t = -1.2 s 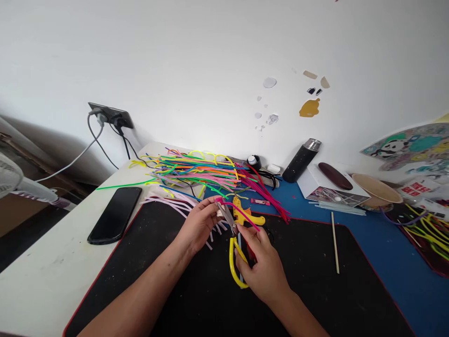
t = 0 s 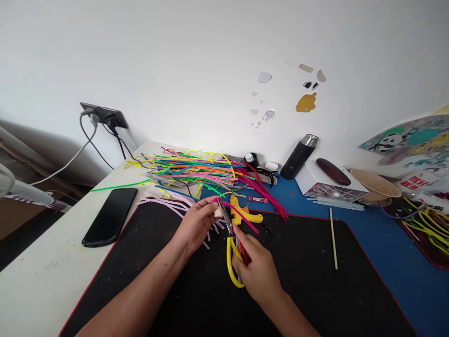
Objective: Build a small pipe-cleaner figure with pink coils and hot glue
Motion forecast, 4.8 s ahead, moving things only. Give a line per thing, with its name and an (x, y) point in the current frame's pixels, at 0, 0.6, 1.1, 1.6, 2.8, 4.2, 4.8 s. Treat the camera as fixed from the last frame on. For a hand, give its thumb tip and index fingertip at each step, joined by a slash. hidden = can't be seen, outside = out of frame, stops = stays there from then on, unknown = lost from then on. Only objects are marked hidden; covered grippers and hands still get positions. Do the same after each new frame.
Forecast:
pink and cream pipe-cleaner figure: (217, 208) (219, 208) (220, 210) (220, 208) (221, 209) (226, 211) (230, 217)
scissors with yellow and red handles: (232, 235) (233, 235) (233, 236) (242, 236) (306, 221) stops
short pink pipe-cleaner piece: (242, 216) (247, 208) (248, 216) (255, 218) (252, 222) (293, 186) (293, 186)
left hand: (222, 202)/(219, 199) (224, 203)/(221, 200) (225, 205)/(221, 201) (224, 204)/(222, 199) (224, 204)/(221, 199) (230, 210)/(227, 202) (233, 213)/(228, 205)
right hand: (238, 253)/(230, 224) (229, 251)/(230, 221) (232, 245)/(229, 226) (236, 241)/(232, 227) (249, 229)/(252, 228) (228, 207)/(225, 205) (233, 212)/(228, 210)

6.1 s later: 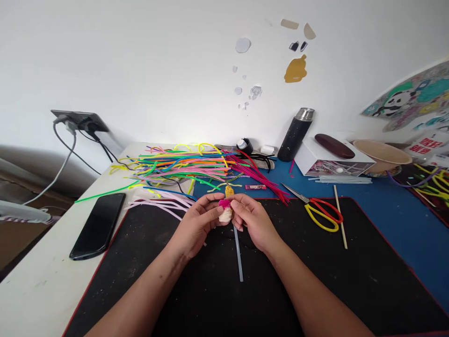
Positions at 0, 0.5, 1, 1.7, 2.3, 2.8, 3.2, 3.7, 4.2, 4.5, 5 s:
pink and cream pipe-cleaner figure: (225, 211) (224, 212) (214, 201) (210, 199) (210, 199) (207, 196) (206, 194) (209, 196) stops
yellow hot glue gun: (229, 193) (229, 193) (229, 193) (232, 203) (231, 203) (237, 200) (256, 198) (246, 206) stops
left hand: (226, 206)/(223, 196) (226, 208)/(224, 199) (213, 196)/(211, 189) (208, 195)/(207, 186) (207, 195)/(207, 186) (204, 194)/(204, 184) (202, 191)/(200, 183) (206, 195)/(205, 185) (209, 196)/(207, 185) stops
right hand: (231, 200)/(225, 202) (231, 198)/(227, 200) (237, 195)/(236, 204) (244, 211)/(239, 198) (244, 211)/(239, 201) (243, 209)/(238, 197) (255, 200)/(247, 209) (244, 209)/(236, 221) (241, 209)/(235, 222) (240, 210)/(235, 225) (239, 211)/(236, 228)

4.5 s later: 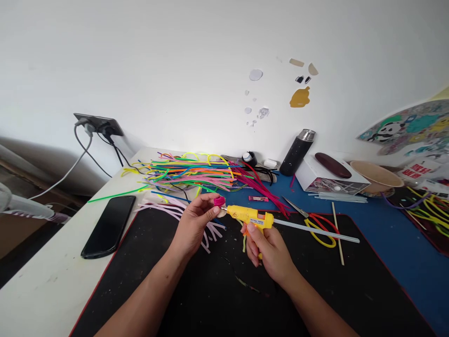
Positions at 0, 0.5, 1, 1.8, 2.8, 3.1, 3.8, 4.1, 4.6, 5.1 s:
yellow hot glue gun: (253, 218) (253, 218) (253, 219) (254, 218) (255, 218) (254, 218) (258, 219) (259, 217) (254, 224) (247, 231)
right hand: (248, 220)/(241, 234) (247, 221)/(242, 237) (246, 222)/(244, 239) (246, 222)/(245, 241) (248, 222)/(250, 247) (248, 222)/(251, 248) (251, 221)/(245, 235) (253, 218)/(246, 229) (252, 230)/(251, 222) (254, 230)/(251, 226)

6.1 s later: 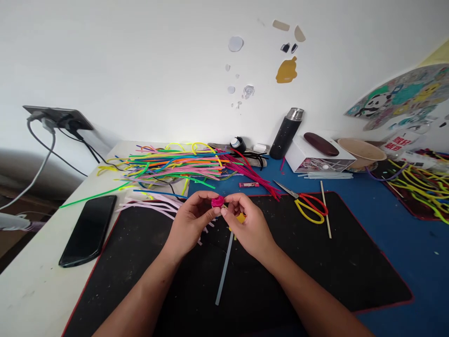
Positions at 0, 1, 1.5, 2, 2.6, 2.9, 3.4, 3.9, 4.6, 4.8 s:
left hand: (223, 207)/(218, 198) (225, 211)/(222, 201) (224, 211)/(221, 200) (223, 209)/(220, 200) (216, 205)/(214, 195) (217, 206)/(214, 196) (213, 203)/(210, 193) stops

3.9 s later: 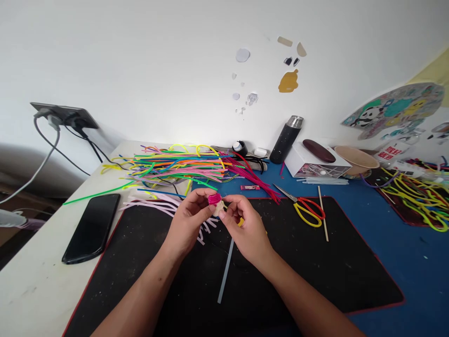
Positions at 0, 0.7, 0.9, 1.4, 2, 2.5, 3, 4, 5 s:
right hand: (220, 211)/(222, 202) (221, 210)/(222, 201) (224, 210)/(224, 201) (252, 195)/(246, 202) (252, 176)/(248, 195) (240, 188)/(237, 192) (239, 191)/(235, 196) (242, 187)/(245, 208) (219, 204)/(225, 206)

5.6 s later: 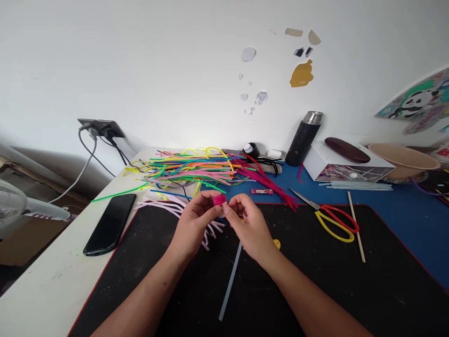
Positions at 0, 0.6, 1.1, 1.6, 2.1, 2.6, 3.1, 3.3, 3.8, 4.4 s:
left hand: (224, 205)/(221, 196) (220, 202)/(216, 193) (223, 204)/(220, 196) (223, 204)/(220, 197) (222, 202)/(221, 194) (221, 202)/(218, 193) (218, 199)/(218, 191) (219, 200)/(219, 190) (221, 201)/(216, 194) (226, 208)/(220, 186)
right hand: (222, 204)/(229, 209) (223, 208)/(226, 204) (222, 206)/(225, 204) (221, 206)/(225, 206) (221, 205)/(225, 204) (226, 201)/(227, 203) (225, 200)/(223, 202) (224, 202)/(220, 205) stops

